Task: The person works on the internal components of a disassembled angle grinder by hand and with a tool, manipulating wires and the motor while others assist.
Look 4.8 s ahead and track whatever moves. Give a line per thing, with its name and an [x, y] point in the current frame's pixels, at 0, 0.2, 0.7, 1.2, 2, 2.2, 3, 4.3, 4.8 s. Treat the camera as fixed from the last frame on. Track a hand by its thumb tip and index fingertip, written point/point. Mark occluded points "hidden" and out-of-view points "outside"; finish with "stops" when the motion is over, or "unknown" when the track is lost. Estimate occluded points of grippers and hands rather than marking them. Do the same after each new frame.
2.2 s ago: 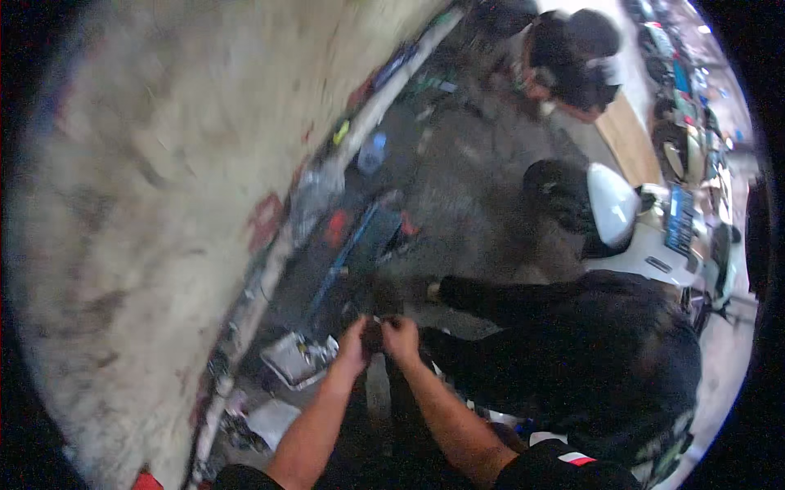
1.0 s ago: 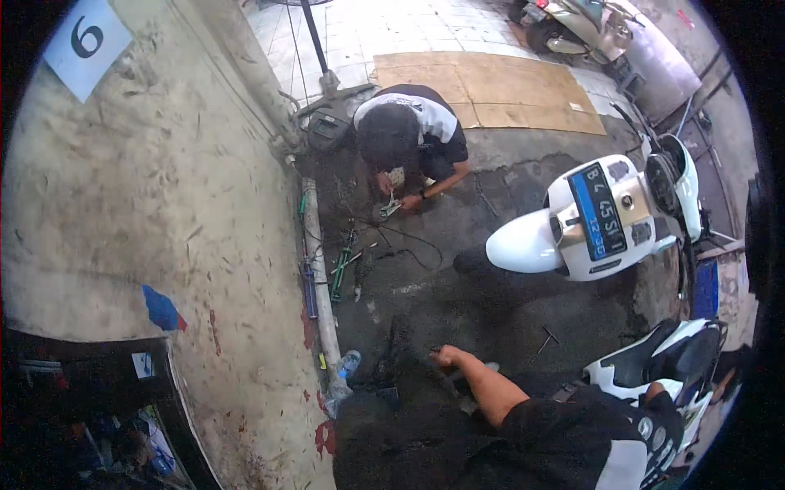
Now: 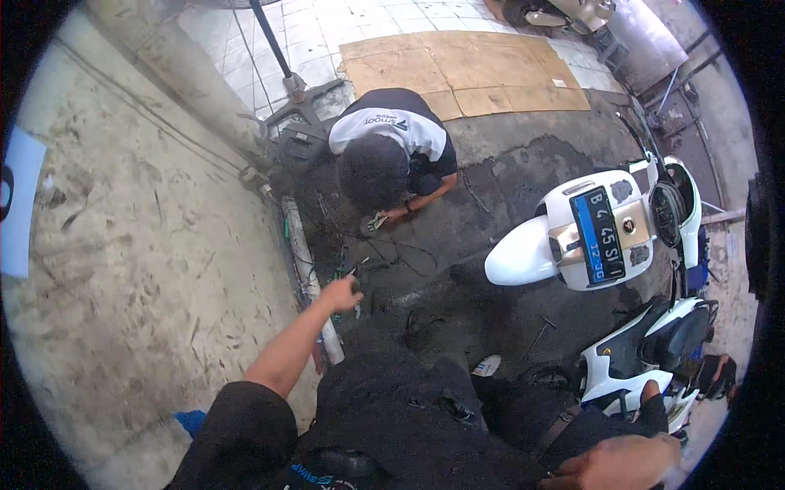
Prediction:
left hand: [361, 297]/[354, 283] [372, 319]/[364, 305] [369, 320]/[357, 313] [382, 328]/[369, 324] [385, 340]/[371, 337] [385, 349]/[378, 353] [396, 294]/[389, 295] [404, 303]/[411, 286] [403, 304]/[410, 287]
right hand: [533, 458]/[528, 437] [534, 457]/[521, 431] [614, 281]/[576, 259] [494, 298]/[497, 283] [462, 319]/[469, 312] [459, 325]/[465, 319] [391, 279]/[393, 275] [377, 283]/[378, 276] [376, 283]/[377, 275]

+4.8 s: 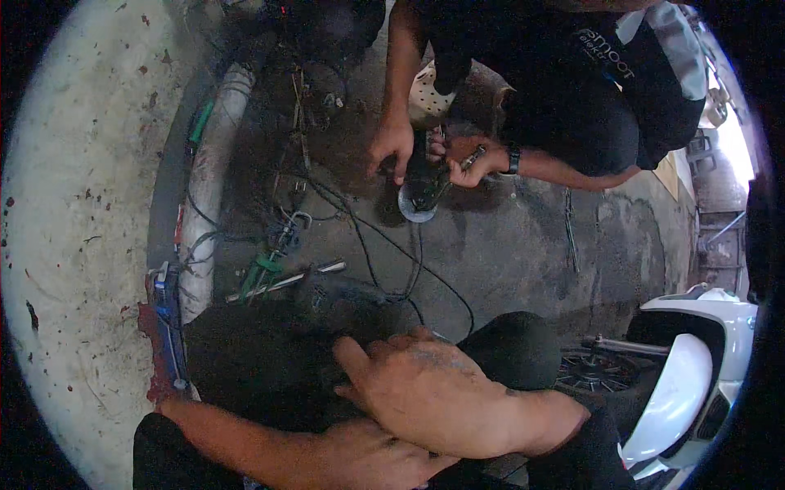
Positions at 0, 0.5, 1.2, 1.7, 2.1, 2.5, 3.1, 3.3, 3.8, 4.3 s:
left hand: outside/[472, 453] outside/[469, 458] outside/[479, 454] outside/[465, 457] outside/[478, 457] outside/[476, 460] outside/[472, 459] outside/[476, 458] outside/[480, 457] [420, 465]/[429, 442]
right hand: [347, 394]/[365, 361] [350, 396]/[363, 362] [361, 400]/[366, 366] [352, 403]/[360, 369] [358, 395]/[363, 366] [363, 396]/[365, 367] [369, 401]/[366, 367] [363, 397]/[360, 365] [358, 399]/[370, 361] [543, 283]/[545, 264]

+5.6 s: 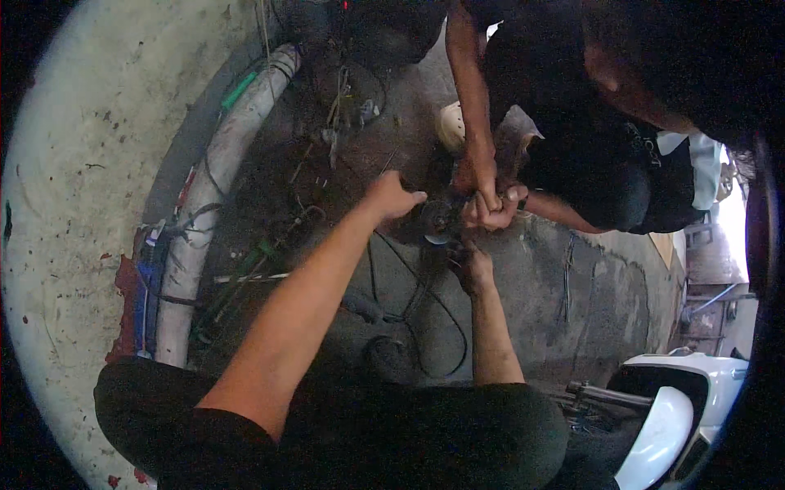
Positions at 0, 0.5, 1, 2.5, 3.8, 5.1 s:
left hand: [417, 196]/[405, 184] [441, 210]/[426, 201] [434, 218]/[423, 206] stops
right hand: [465, 239]/[460, 236] [460, 237]/[455, 239] [458, 238]/[454, 236] [457, 236]/[448, 235] [453, 246]/[447, 246] [451, 244]/[444, 246]

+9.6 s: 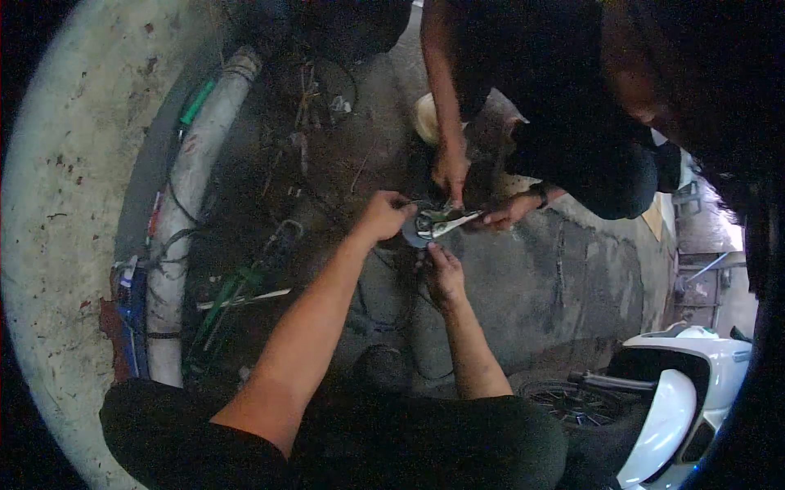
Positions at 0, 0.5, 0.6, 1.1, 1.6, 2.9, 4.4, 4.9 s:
left hand: [414, 208]/[404, 206] [412, 208]/[403, 204] [410, 208]/[400, 203] [415, 209]/[401, 205] [410, 207]/[396, 201] [420, 206]/[404, 197] [403, 219]/[397, 229] [405, 219]/[396, 223]
right hand: [431, 245]/[424, 248] [428, 245]/[422, 248] [429, 244]/[422, 248] [431, 242]/[426, 243] [428, 249]/[420, 250] [416, 256]/[417, 255] [417, 248]/[417, 242] [423, 245]/[415, 242]

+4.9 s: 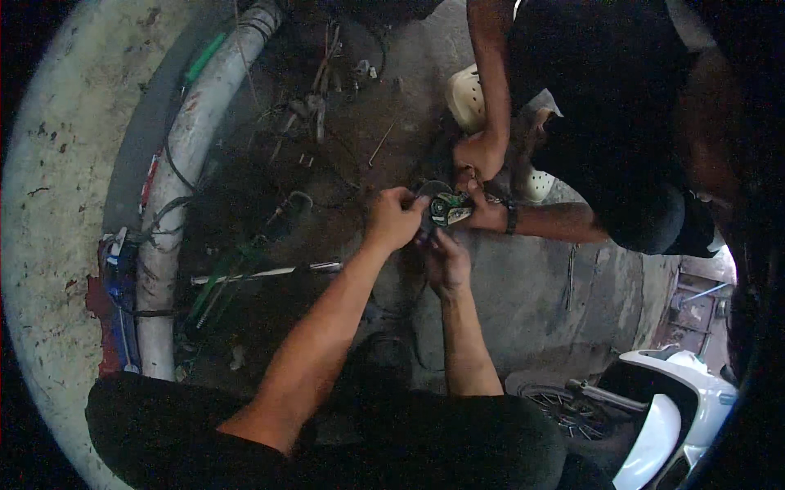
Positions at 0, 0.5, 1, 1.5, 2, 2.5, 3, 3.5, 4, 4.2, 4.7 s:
left hand: [424, 199]/[413, 201] [434, 183]/[415, 174] [427, 191]/[415, 188] [430, 197]/[419, 184] [428, 197]/[421, 189] [431, 197]/[424, 187] [430, 197]/[422, 185] stops
right hand: [440, 228]/[432, 224] [431, 228]/[430, 229] [443, 231]/[439, 228] [444, 235]/[440, 238] [445, 207]/[455, 186] [454, 205]/[463, 182] [456, 212]/[465, 178] [454, 211]/[461, 186] [449, 230]/[456, 193] [458, 214]/[469, 187] [481, 179]/[489, 170]

